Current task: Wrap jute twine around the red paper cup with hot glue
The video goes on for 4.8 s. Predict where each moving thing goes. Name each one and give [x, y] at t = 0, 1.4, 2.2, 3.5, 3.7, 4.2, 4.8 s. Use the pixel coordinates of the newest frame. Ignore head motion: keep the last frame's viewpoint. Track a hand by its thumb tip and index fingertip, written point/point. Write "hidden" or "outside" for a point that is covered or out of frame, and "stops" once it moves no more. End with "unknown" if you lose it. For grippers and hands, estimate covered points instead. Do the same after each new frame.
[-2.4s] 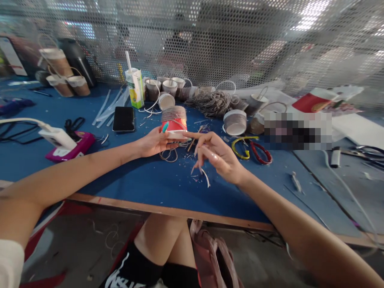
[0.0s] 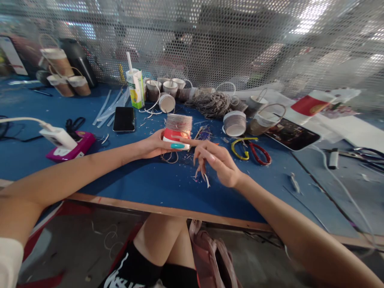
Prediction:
blue hot glue gun: [204, 138] [204, 138] [204, 138] [231, 136] stops
left hand: [178, 147]/[184, 135] [171, 142]/[182, 133] [172, 139]/[181, 129] [175, 140]/[179, 131] [175, 140]/[181, 131] [176, 141]/[181, 131] [173, 139]/[179, 130]
right hand: [205, 151]/[198, 161] [210, 140]/[204, 151] [199, 156]/[195, 160] [202, 140]/[210, 153] [203, 142]/[212, 156] [204, 146]/[214, 152] [208, 145]/[216, 151]

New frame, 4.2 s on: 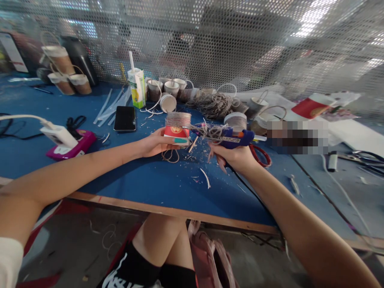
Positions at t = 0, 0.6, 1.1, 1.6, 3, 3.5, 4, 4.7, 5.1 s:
blue hot glue gun: [231, 138] [232, 137] [232, 135] [210, 142] hidden [208, 143] stops
left hand: [178, 141]/[182, 132] [175, 140]/[180, 131] [172, 138]/[180, 130] [174, 133]/[179, 127] [176, 139]/[182, 130] [176, 140]/[182, 129] [180, 144]/[184, 131] [182, 148]/[186, 132] [181, 148]/[185, 131]
right hand: [205, 147]/[215, 153] [209, 146]/[218, 152] [210, 146]/[219, 148] [197, 152]/[216, 141] [215, 142]/[199, 147] [231, 120]/[211, 137] [217, 140]/[202, 148] [213, 142]/[201, 150] [232, 126]/[221, 140]

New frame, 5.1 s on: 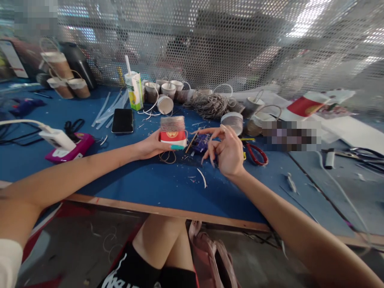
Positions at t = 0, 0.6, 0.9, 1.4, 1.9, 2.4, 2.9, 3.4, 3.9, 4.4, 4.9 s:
left hand: [176, 149]/[181, 132] [173, 147]/[179, 133] [172, 147]/[179, 132] [173, 148]/[179, 133] [170, 141]/[179, 132] [162, 138]/[179, 137] [166, 140]/[179, 133] [166, 141]/[179, 131] [166, 144]/[178, 133] [168, 141]/[180, 132] [171, 141]/[175, 133]
right hand: [223, 127]/[214, 140] [217, 129]/[212, 140] [203, 141]/[200, 148] [209, 139]/[200, 144] [212, 135]/[212, 139] [192, 150]/[193, 152] [215, 130]/[211, 140] [196, 149]/[196, 151] [212, 131]/[207, 142] [204, 136]/[210, 132] [205, 159]/[207, 149]

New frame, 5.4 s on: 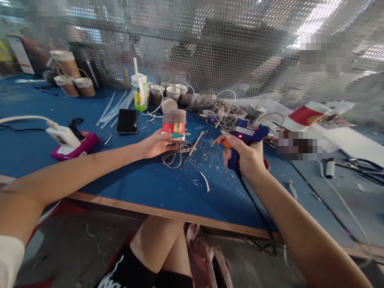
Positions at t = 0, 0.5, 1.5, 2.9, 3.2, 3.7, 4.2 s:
red paper cup partly wrapped in twine: [174, 125] [177, 129] [176, 129] [178, 131] [177, 128] [178, 128] [180, 130]
blue hot glue gun: [241, 134] [228, 143] [229, 143] [204, 152] stops
left hand: [175, 136]/[180, 130] [179, 142]/[182, 134] [177, 141]/[182, 132] [181, 143]/[173, 130] [179, 140]/[178, 131] [175, 127]/[181, 136] [178, 134]/[184, 139]
right hand: [220, 132]/[223, 146] [199, 147]/[214, 161] [207, 149]/[213, 155] [189, 166]/[194, 157] [211, 138]/[209, 151] [222, 135]/[229, 135] [215, 141]/[211, 149]

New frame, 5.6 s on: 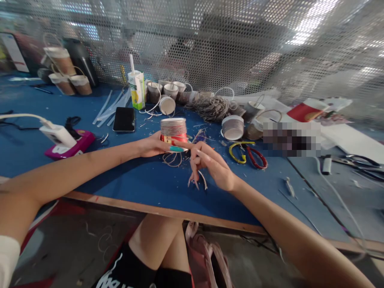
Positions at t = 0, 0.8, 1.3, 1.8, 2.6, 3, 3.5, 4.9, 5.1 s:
red paper cup partly wrapped in twine: [173, 134] [177, 135] [178, 133] [178, 134] [175, 127] [173, 123] [173, 125] [176, 127] [176, 127]
blue hot glue gun: [200, 141] [200, 141] [200, 141] [200, 141] [200, 141] [205, 151] [229, 129] [221, 139] [221, 139]
left hand: [174, 150]/[183, 137] [172, 145]/[182, 138] [171, 142]/[183, 137] [167, 143]/[181, 138] [172, 138]/[178, 129] [169, 133]/[176, 125] [173, 133]/[176, 128] [179, 133]/[181, 132] [179, 134]/[180, 131]

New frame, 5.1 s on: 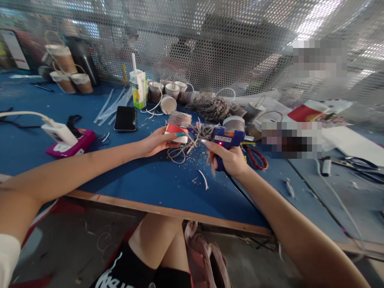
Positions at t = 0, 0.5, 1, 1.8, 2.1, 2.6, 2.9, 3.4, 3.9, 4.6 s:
blue hot glue gun: [224, 139] [228, 137] [228, 137] [209, 145] stops
left hand: [181, 134]/[182, 132] [177, 130]/[180, 129] [176, 130]/[179, 130] [175, 123]/[178, 130] [174, 124]/[181, 133] [172, 130]/[181, 133] [177, 138]/[181, 132] [177, 139]/[183, 132] [179, 141]/[185, 133] [178, 149]/[186, 137]
right hand: [197, 140]/[213, 158] [201, 139]/[214, 155] [202, 138]/[217, 154] [204, 152]/[212, 134] [194, 159]/[197, 151] [215, 135]/[217, 138] [204, 153]/[205, 148] [216, 146]/[215, 148] [192, 165]/[192, 160] [194, 161]/[194, 159]

